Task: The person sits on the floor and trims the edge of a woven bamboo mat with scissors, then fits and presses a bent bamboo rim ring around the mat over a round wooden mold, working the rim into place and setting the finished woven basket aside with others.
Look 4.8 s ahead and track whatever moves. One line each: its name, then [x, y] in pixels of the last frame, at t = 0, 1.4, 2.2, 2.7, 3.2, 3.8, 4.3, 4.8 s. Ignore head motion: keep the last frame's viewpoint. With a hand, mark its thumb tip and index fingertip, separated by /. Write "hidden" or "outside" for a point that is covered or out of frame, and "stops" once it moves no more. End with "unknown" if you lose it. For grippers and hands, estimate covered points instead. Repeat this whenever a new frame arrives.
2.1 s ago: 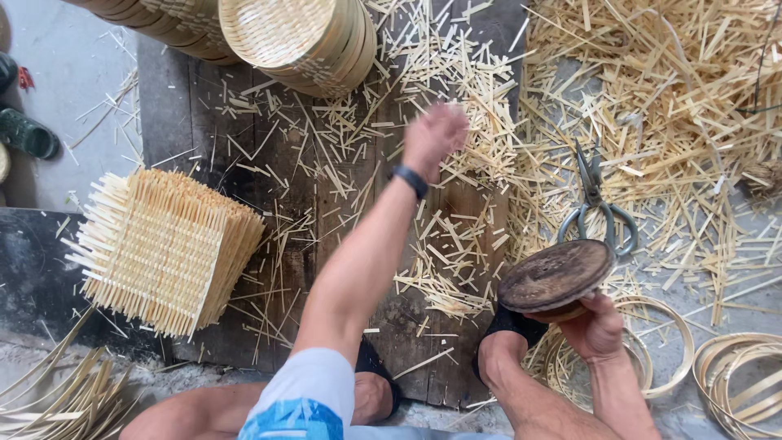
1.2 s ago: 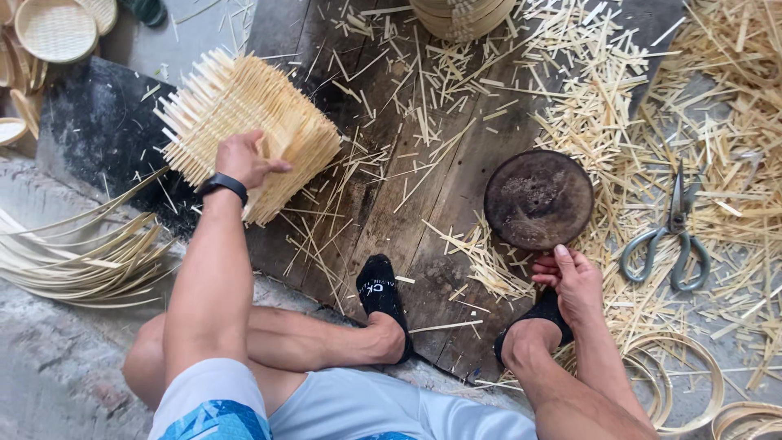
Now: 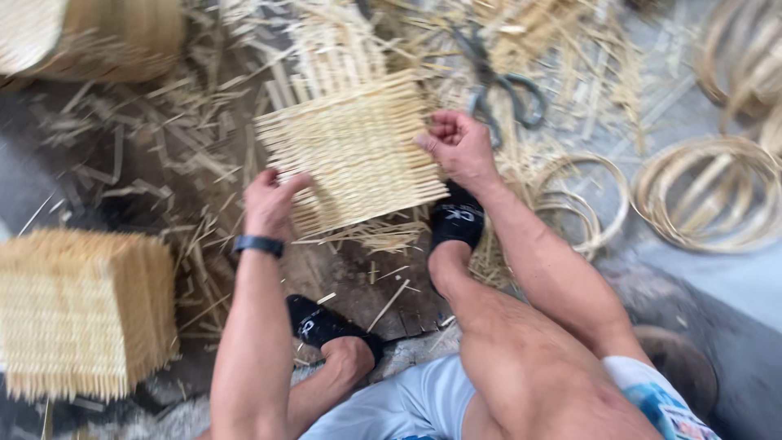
woven bamboo mat: [352, 153] [343, 143] [343, 143] [343, 143] [343, 143] [343, 143] [343, 143] [357, 127]
bamboo rim ring: hidden [525, 290] [358, 195] [325, 169] [354, 138] [352, 138] [353, 138] [360, 138]
left hand: [309, 180]/[290, 173] [424, 191]/[452, 175] [247, 169]/[263, 182] [223, 152]/[247, 170] [292, 152]/[290, 145] [293, 148]/[288, 146] [295, 153]/[292, 148] [333, 86]/[334, 79]
right hand: [425, 137]/[435, 120] [475, 210]/[482, 183] [419, 92]/[409, 130] [399, 129]/[388, 133] [404, 118]/[406, 110] [402, 118]/[405, 110] [402, 116]/[409, 108] [342, 220]/[318, 153]

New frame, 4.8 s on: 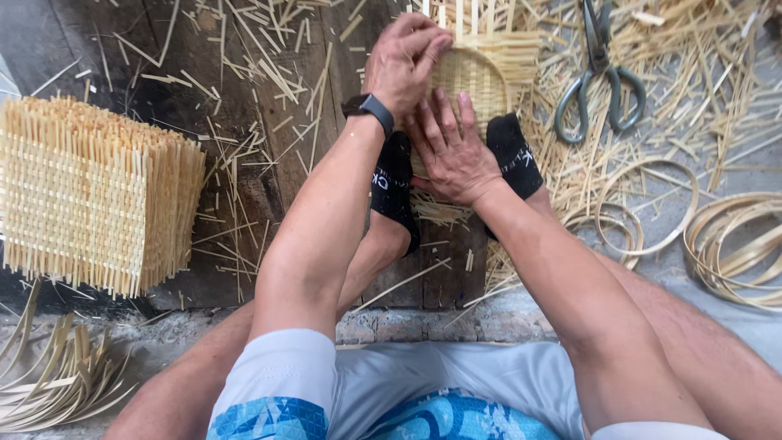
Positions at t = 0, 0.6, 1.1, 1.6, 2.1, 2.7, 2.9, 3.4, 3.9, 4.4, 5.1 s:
round wooden mold: hidden hidden hidden [453, 102] [447, 119] [429, 134] [428, 132] [434, 135] [431, 133] stops
large metal scissors: [599, 67] [599, 67] [599, 67] [599, 67] [595, 60] [549, 139] [513, 148] [517, 117] [523, 106] [527, 99] [517, 94]
woven bamboo mat: [462, 98] [467, 92] [441, 109] [498, 94] [453, 120] [434, 135] [432, 133] [438, 138] [433, 137] [429, 133] [432, 128]
bamboo rim ring: [452, 108] [453, 109] [437, 113] [455, 112] [447, 122] [429, 137] [428, 135] [434, 138] [431, 136] stops
left hand: [446, 43]/[447, 34] [446, 34]/[444, 33] [444, 37]/[431, 34] [449, 149]/[462, 141] [476, 141]/[467, 67] [460, 167]/[425, 98] [456, 161]/[429, 95] [464, 166]/[459, 104] [449, 175]/[465, 115] [467, 154]/[418, 91] [454, 171]/[456, 100]
right hand: [404, 188]/[406, 112] [413, 169]/[414, 108] [473, 19]/[468, 60] [664, 125]/[675, 132] [561, 116]/[609, 87] [511, 161]/[513, 168] [491, 175]/[500, 186] [543, 123]/[559, 126] [540, 104]/[560, 102] [531, 123]/[570, 102] [531, 98]/[554, 92]

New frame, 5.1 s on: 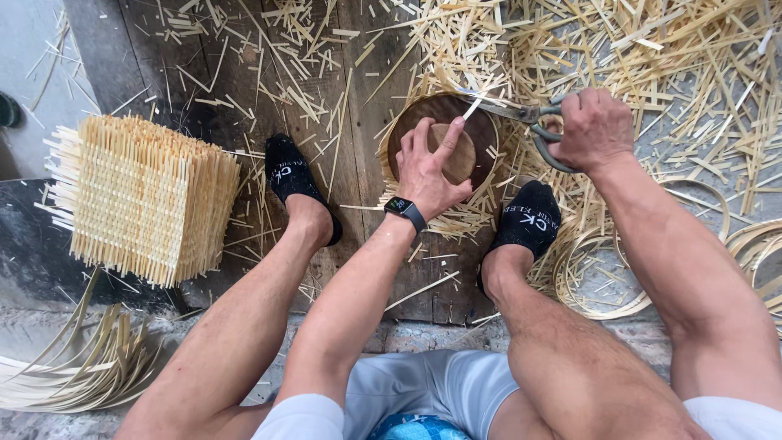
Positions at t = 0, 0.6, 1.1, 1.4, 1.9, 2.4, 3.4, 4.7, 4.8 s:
round wooden mold: [442, 147] [439, 145] [441, 145] [444, 149] [447, 153] [442, 152] [452, 170] [495, 151] [493, 163]
large metal scissors: [528, 116] [515, 114] [530, 114] [526, 118] [526, 115] [571, 84] [607, 74] stops
woven bamboo mat: [441, 145] [433, 142] [439, 140] [442, 144] [447, 153] [442, 152] hidden [478, 131] [463, 133]
bamboo rim ring: [442, 148] [438, 146] [441, 146] [444, 150] [447, 154] [442, 153] [453, 170] [476, 133] [462, 135]
left hand: [466, 188]/[465, 120] [451, 194]/[475, 142] [452, 191]/[471, 134] [460, 193]/[468, 122] [451, 196]/[476, 129] [467, 176]/[451, 119] [407, 156]/[399, 159] [461, 161]/[455, 128] [423, 130]/[432, 113]
right hand: [545, 121]/[568, 115] [554, 117]/[567, 116] [549, 120]/[572, 117] [559, 115]/[575, 125] [543, 130]/[577, 109] [571, 116]/[608, 108] [502, 178]/[509, 173] [482, 168]/[490, 151] [516, 175]/[497, 153]

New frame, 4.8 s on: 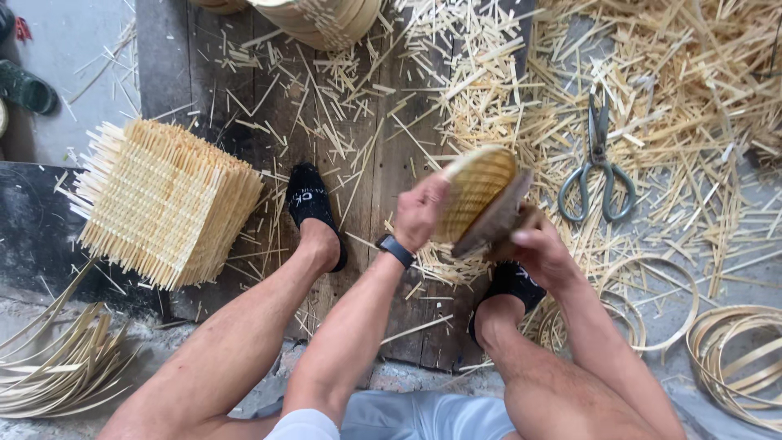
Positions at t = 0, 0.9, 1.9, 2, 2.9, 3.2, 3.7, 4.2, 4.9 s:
round wooden mold: [499, 222] [477, 191] hidden hidden hidden hidden hidden hidden hidden
woven bamboo mat: [144, 205] [144, 205] [447, 188] [457, 190] [455, 204] stops
bamboo rim ring: [648, 303] [648, 303] [648, 303] [648, 303] [647, 317] [653, 316] [520, 274] [412, 394] [399, 222]
left hand: [439, 185]/[447, 172] [438, 188]/[436, 179] [438, 241]/[452, 223] [460, 262]/[473, 235] [331, 186]/[298, 176] [328, 179]/[299, 157] [456, 173]/[479, 179] [407, 202]/[424, 166] [359, 144]/[384, 153]
right hand: [519, 236]/[501, 215] [529, 196]/[490, 192] [533, 196]/[515, 191] [506, 202]/[510, 194] [651, 307]/[669, 309] [615, 332]/[614, 331] [592, 308]/[568, 284] [455, 245]/[447, 223] [489, 135]/[488, 139]

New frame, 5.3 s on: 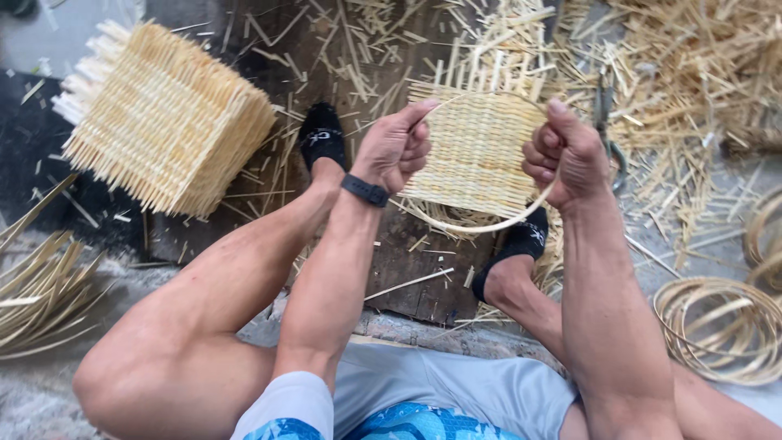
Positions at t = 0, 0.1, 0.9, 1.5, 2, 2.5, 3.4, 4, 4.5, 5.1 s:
large metal scissors: [605, 128] [605, 128] [605, 128] [605, 128] [605, 128] [605, 128] [605, 128] [587, 144] [564, 188] [530, 182]
woven bamboo mat: [474, 149] [474, 149] [474, 149] [474, 149] [474, 149] [494, 147] [502, 142] [480, 150] stops
bamboo rim ring: [479, 161] [482, 166] [478, 154] [476, 158] [479, 156] [487, 143] [517, 130] [489, 146] stops
left hand: [426, 100]/[412, 131] [428, 107]/[413, 137] [418, 146]/[413, 138] [418, 148]/[412, 141] [421, 147]/[416, 139] [474, 114]/[474, 113] [483, 146]/[482, 117] [503, 170]/[461, 122] [479, 191]/[489, 126] [490, 190]/[481, 131]
right hand: [558, 102]/[558, 139] [554, 104]/[560, 142] [517, 161]/[522, 148] [520, 159]/[521, 150] [518, 160]/[521, 151] [435, 213]/[447, 162] [676, 158]/[678, 160] [571, 184]/[598, 173] [542, 203]/[547, 208] [525, 200]/[559, 193]

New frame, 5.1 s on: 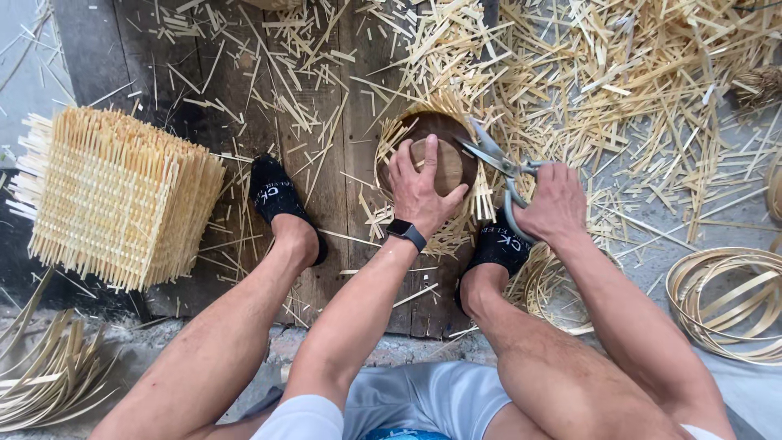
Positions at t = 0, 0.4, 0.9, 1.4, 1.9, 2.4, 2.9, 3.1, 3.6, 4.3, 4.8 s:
round wooden mold: [428, 159] [436, 166] [435, 168] [434, 167] [439, 169] [436, 174] [438, 175] [434, 173] [436, 174] [430, 180] [431, 185]
large metal scissors: [508, 169] [505, 152] [515, 151] [514, 148] [511, 146] [517, 150] [502, 150] [510, 152] [504, 149] [500, 153] [492, 152]
woven bamboo mat: [429, 159] [436, 166] [436, 166] [433, 165] [435, 168] [432, 172] [434, 172] [432, 169] [434, 168] [431, 180] [432, 185]
bamboo rim ring: [428, 160] [436, 168] [435, 169] [434, 168] [438, 170] [435, 175] [437, 176] [434, 174] [436, 175] [430, 181] [431, 186]
left hand: [462, 190]/[434, 133] [457, 202]/[448, 139] [448, 214]/[457, 153] [443, 205]/[442, 142] [466, 199]/[437, 138] [460, 199]/[415, 139] [464, 197]/[422, 138] [451, 206]/[430, 138] [457, 206]/[430, 136] [457, 209]/[433, 142] [429, 228]/[466, 168]
right hand: [503, 191]/[540, 178] [531, 168]/[554, 163] [535, 159]/[549, 160] [537, 157]/[556, 152] [530, 159]/[551, 151] [528, 175]/[564, 153] [523, 164]/[551, 151] [532, 156]/[553, 161] [517, 163]/[548, 149] [524, 160]/[547, 153] [511, 172]/[541, 153]

